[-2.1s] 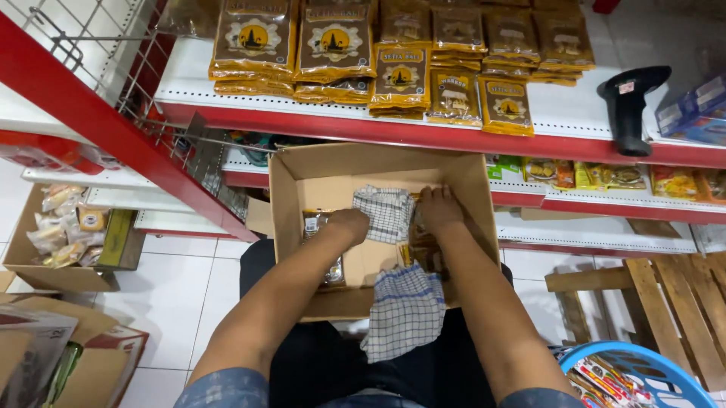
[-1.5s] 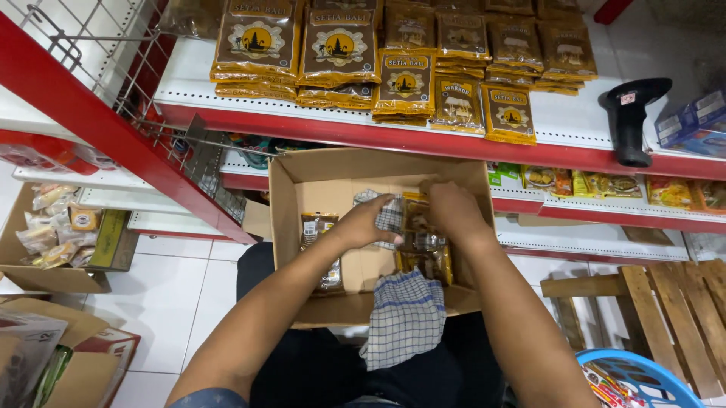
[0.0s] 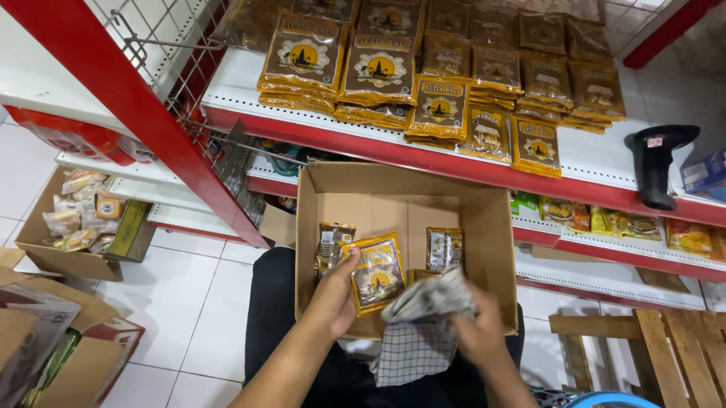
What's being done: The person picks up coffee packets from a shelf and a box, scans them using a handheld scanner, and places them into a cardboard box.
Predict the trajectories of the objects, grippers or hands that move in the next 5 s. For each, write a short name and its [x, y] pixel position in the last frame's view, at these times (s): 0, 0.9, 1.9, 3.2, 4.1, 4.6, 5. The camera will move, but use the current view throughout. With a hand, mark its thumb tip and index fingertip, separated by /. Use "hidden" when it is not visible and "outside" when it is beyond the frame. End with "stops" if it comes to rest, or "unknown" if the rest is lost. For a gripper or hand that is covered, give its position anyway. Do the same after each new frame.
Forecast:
black handheld barcode scanner: [656, 159] [656, 159] [659, 151] [520, 231] [675, 151] [666, 162] [666, 162]
small grey checked cloth: [431, 298] [415, 247] [446, 268] stops
small brown and gold Setia Bali coffee packet: [377, 273] [359, 258] [387, 235] [388, 221] [464, 189] [552, 150] [542, 137]
left hand: [355, 248]/[376, 246] [342, 229]/[364, 231] [373, 226]/[382, 220] [382, 212]/[384, 201] [454, 209]/[446, 196] [537, 195]/[552, 151] [526, 167]/[543, 144]
right hand: [448, 309]/[435, 291] [429, 259]/[421, 246] [637, 180]/[687, 161] [502, 265]/[516, 237] [627, 155]/[648, 153] [561, 150]/[564, 144] [562, 142]/[570, 148]

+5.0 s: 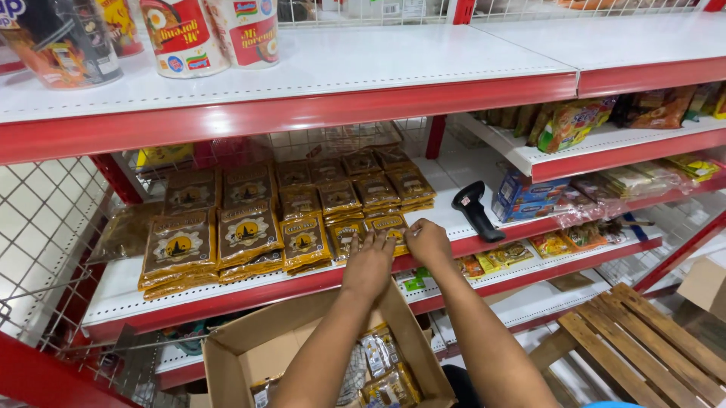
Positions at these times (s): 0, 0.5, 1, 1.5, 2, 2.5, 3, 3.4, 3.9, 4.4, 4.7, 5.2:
small grey checked cloth: [354, 374] [354, 374] [354, 374] [354, 374] [344, 362] [341, 343] [418, 310] [406, 370] [480, 384] [387, 367] [366, 392] [357, 333]
small brown and gold Setia Bali coffee packet: [380, 349] [380, 349] [380, 349] [361, 345] [313, 367] [315, 358] [391, 374] [401, 397] [392, 375] [369, 394] [325, 372] [283, 391]
left hand: [387, 257]/[390, 237] [372, 334]/[370, 327] [372, 361]/[357, 341] [355, 344]/[350, 332] [295, 354]/[304, 351] [312, 363]/[308, 348] [373, 358]/[396, 355] [366, 347]/[410, 351] [379, 359]/[395, 360] [343, 365]/[387, 351] [285, 367]/[337, 353] [257, 390]/[284, 375]
right hand: [404, 230]/[413, 231] [392, 318]/[398, 321] [381, 384]/[377, 377] [382, 385]/[386, 385] [337, 362]/[346, 338] [338, 354]/[342, 346] [445, 353]/[431, 303] outside/[395, 376] [507, 385]/[493, 364] [381, 404]/[377, 358] [379, 381]/[366, 370] [355, 365]/[350, 344]

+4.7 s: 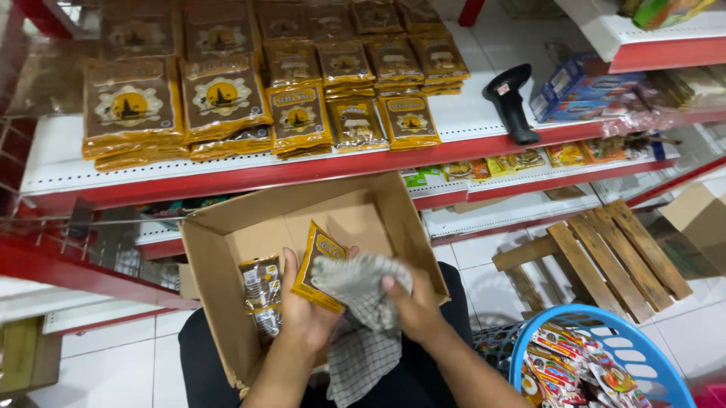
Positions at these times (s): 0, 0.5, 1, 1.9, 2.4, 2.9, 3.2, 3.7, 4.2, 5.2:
black handheld barcode scanner: [509, 102] [509, 102] [499, 104] [354, 292] [308, 344] [472, 161] [495, 108] stops
small grey checked cloth: [363, 286] [349, 224] stops
small brown and gold Setia Bali coffee packet: [322, 267] [273, 284] [266, 289] [202, 308] [205, 314] [254, 283] [325, 275] [399, 194] [411, 109] [354, 131]
left hand: [277, 258]/[333, 246] [246, 279]/[275, 264] [268, 286]/[269, 269] [198, 264]/[233, 269] [210, 264]/[242, 269] [231, 260]/[272, 261] [310, 271]/[311, 245] [376, 194]/[368, 178] [393, 114]/[374, 102] [293, 251]/[278, 249]
right hand: [383, 282]/[367, 268] [349, 256]/[345, 235] [492, 125]/[528, 101] [369, 331]/[360, 312] [328, 388]/[317, 376] [460, 195]/[490, 147] [490, 132]/[504, 114] [447, 141]/[437, 144] [421, 102]/[425, 101] [339, 241]/[339, 236]

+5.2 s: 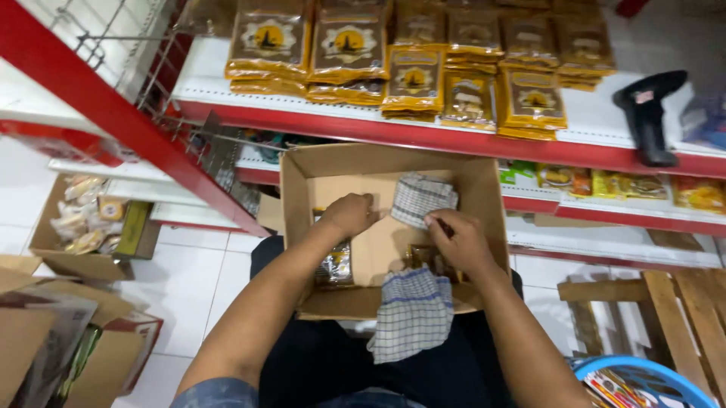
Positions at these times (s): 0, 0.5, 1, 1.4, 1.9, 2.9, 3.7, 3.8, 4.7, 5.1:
black handheld barcode scanner: [647, 113] [647, 113] [647, 113] [647, 113] [647, 113] [647, 113] [647, 113] [647, 113] [647, 113] [677, 138]
small grey checked cloth: [423, 199] [423, 199] [423, 199] [423, 199] [428, 215] [390, 256] [438, 262] [413, 264] [417, 210] [430, 216]
small brown and gold Warkop coffee packet: [323, 222] [331, 236] [361, 234] [413, 250] [386, 252] [384, 282] [410, 287] [401, 283] [326, 253] [328, 263]
left hand: [381, 218]/[368, 211] [348, 259]/[354, 228] [368, 239]/[358, 230] [391, 234]/[397, 232] [387, 257]/[393, 251] [366, 244]/[396, 252] [391, 255]/[419, 248] [378, 247]/[419, 244] [294, 230]/[350, 229] [309, 243]/[342, 233]
right hand: [432, 226]/[433, 221] [419, 269]/[421, 268] [425, 263]/[427, 258] [427, 261]/[423, 251] [433, 217]/[442, 201] [419, 282]/[384, 243] [428, 276]/[440, 243] [405, 282]/[421, 246] [416, 246]/[426, 228] [660, 159]/[706, 154]

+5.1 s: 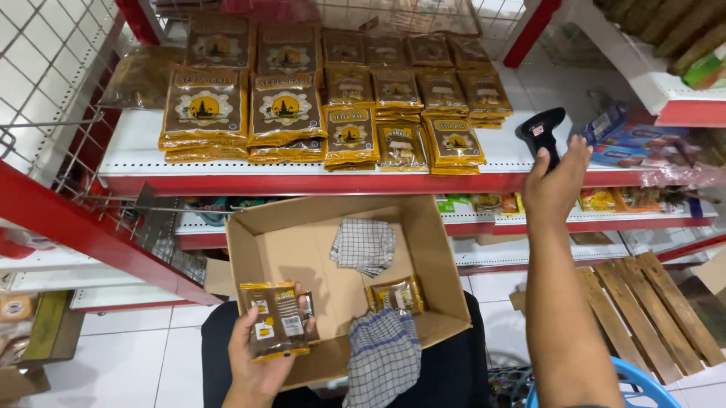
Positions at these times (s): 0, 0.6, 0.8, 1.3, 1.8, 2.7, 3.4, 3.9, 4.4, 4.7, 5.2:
black handheld barcode scanner: [542, 138] [476, 251] [406, 304] [404, 300] [542, 147] stops
small brown and gold Warkop coffee packet: [273, 320] [302, 282] [315, 272] [323, 279] [338, 292] [359, 273] [404, 161] [398, 150] stops
left hand: [249, 304]/[283, 283] [281, 277]/[296, 262] [290, 266]/[307, 252] [280, 271]/[315, 254] [315, 280]/[351, 273] [342, 300]/[336, 279] [355, 243]/[355, 227] [389, 180]/[392, 167] [387, 175]/[394, 163] [384, 195]/[394, 187] [288, 306]/[284, 299]
right hand: [535, 157]/[564, 148] [467, 277]/[464, 248] [401, 334]/[405, 337] [400, 326]/[401, 329] [531, 166]/[559, 149] [372, 295]/[364, 277] [419, 176]/[434, 146] [411, 189]/[425, 160] [411, 217]/[410, 189] [404, 241]/[406, 220] [365, 339]/[367, 307]

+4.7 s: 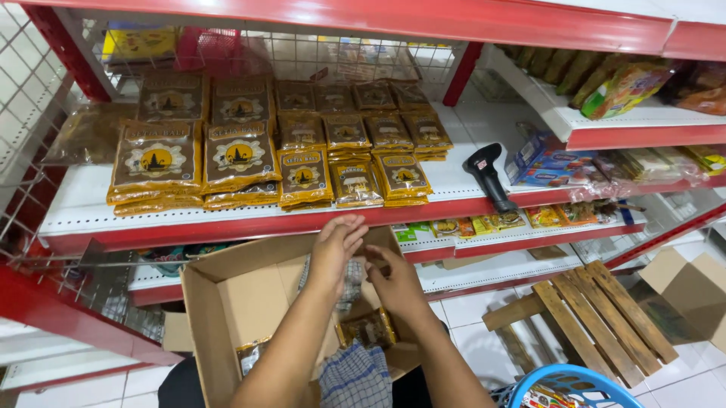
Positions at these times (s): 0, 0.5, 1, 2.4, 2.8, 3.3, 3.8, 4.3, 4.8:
small grey checked cloth: [344, 279] [344, 279] [344, 279] [329, 275] [300, 316] [376, 314] [275, 360] [344, 259] [340, 265]
small brown and gold Warkop coffee packet: [252, 357] [252, 357] [271, 338] [237, 327] [242, 343] [225, 329] [192, 316] [257, 325] [286, 332]
left hand: [346, 226]/[355, 217] [260, 348]/[255, 341] [281, 338]/[284, 329] [274, 331]/[278, 315] [256, 310]/[294, 305] [256, 316]/[265, 308] [215, 313]/[285, 283] [261, 330]/[289, 315] [272, 333]/[285, 320]
right hand: [368, 267]/[369, 247] [338, 371]/[339, 338] [334, 325]/[348, 311] [344, 273]/[346, 262] [320, 355]/[292, 323] [405, 306]/[398, 294] [307, 380]/[292, 367] [344, 286]/[346, 268] [485, 183]/[514, 164]

